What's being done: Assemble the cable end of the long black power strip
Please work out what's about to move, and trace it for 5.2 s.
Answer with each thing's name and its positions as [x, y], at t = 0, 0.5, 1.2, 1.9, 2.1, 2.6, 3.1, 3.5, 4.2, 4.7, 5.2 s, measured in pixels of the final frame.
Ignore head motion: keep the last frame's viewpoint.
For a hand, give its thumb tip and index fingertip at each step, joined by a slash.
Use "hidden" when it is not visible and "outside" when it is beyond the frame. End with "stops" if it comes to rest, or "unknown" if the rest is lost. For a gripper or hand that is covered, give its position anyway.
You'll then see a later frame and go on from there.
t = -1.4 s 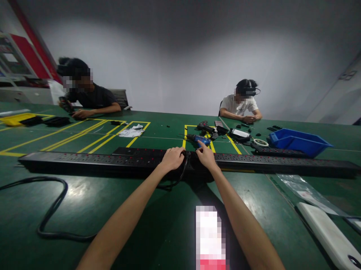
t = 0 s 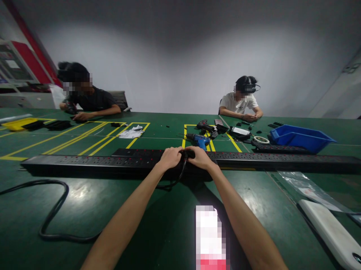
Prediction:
right hand: [188, 158]/[184, 150] [188, 158]/[186, 151] [186, 151]/[185, 151] [189, 157]/[184, 150] [188, 158]/[185, 150] [188, 155]/[186, 150] [185, 150]/[184, 151] [189, 155]/[184, 151] [183, 155]/[186, 152] [186, 155]/[186, 152] [183, 152]/[185, 153]

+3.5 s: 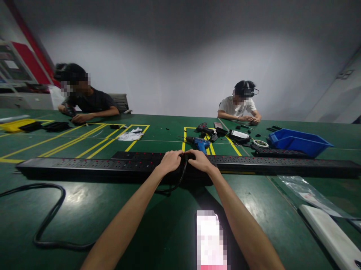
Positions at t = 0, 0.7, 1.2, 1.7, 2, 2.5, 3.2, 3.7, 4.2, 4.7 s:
right hand: [189, 158]/[184, 154] [183, 158]/[186, 155] [186, 158]/[186, 155] [183, 155]/[185, 156] [187, 159]/[186, 155] [181, 157]/[186, 153] [185, 153]/[185, 156] [189, 158]/[186, 155] [182, 158]/[186, 154] [184, 156]/[187, 153]

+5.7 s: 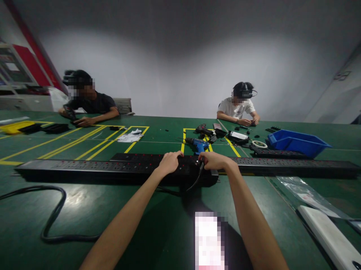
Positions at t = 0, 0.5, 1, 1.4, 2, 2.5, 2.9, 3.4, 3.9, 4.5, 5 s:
left hand: [177, 157]/[184, 155] [177, 157]/[184, 155] [177, 157]/[184, 155] [177, 157]/[184, 155] [178, 157]/[183, 156] [186, 154]/[182, 157] [185, 154]/[179, 157] [180, 154]/[174, 157] [180, 154]/[173, 156] stops
right hand: [208, 167]/[199, 161] [206, 166]/[201, 161] [209, 151]/[203, 147] [209, 152]/[209, 154] [219, 151]/[220, 155] [221, 150]/[221, 155] [220, 150]/[220, 155] [215, 149]/[214, 155] [222, 151]/[223, 157] [221, 151]/[221, 157] [215, 151]/[216, 154]

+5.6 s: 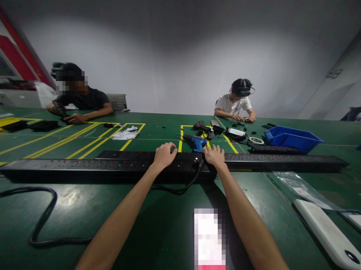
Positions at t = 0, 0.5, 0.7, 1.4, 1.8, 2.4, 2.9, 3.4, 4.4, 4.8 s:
black power cable with plug: [200, 165] [197, 169] [192, 165] [175, 158] [176, 158] [178, 159] [178, 160] [179, 161] stops
left hand: [177, 149]/[176, 148] [191, 167]/[207, 162] [190, 161]/[201, 156] [183, 153]/[184, 147] [182, 153]/[182, 148] [183, 155]/[187, 149] stops
right hand: [205, 148]/[207, 147] [205, 149]/[208, 151] stops

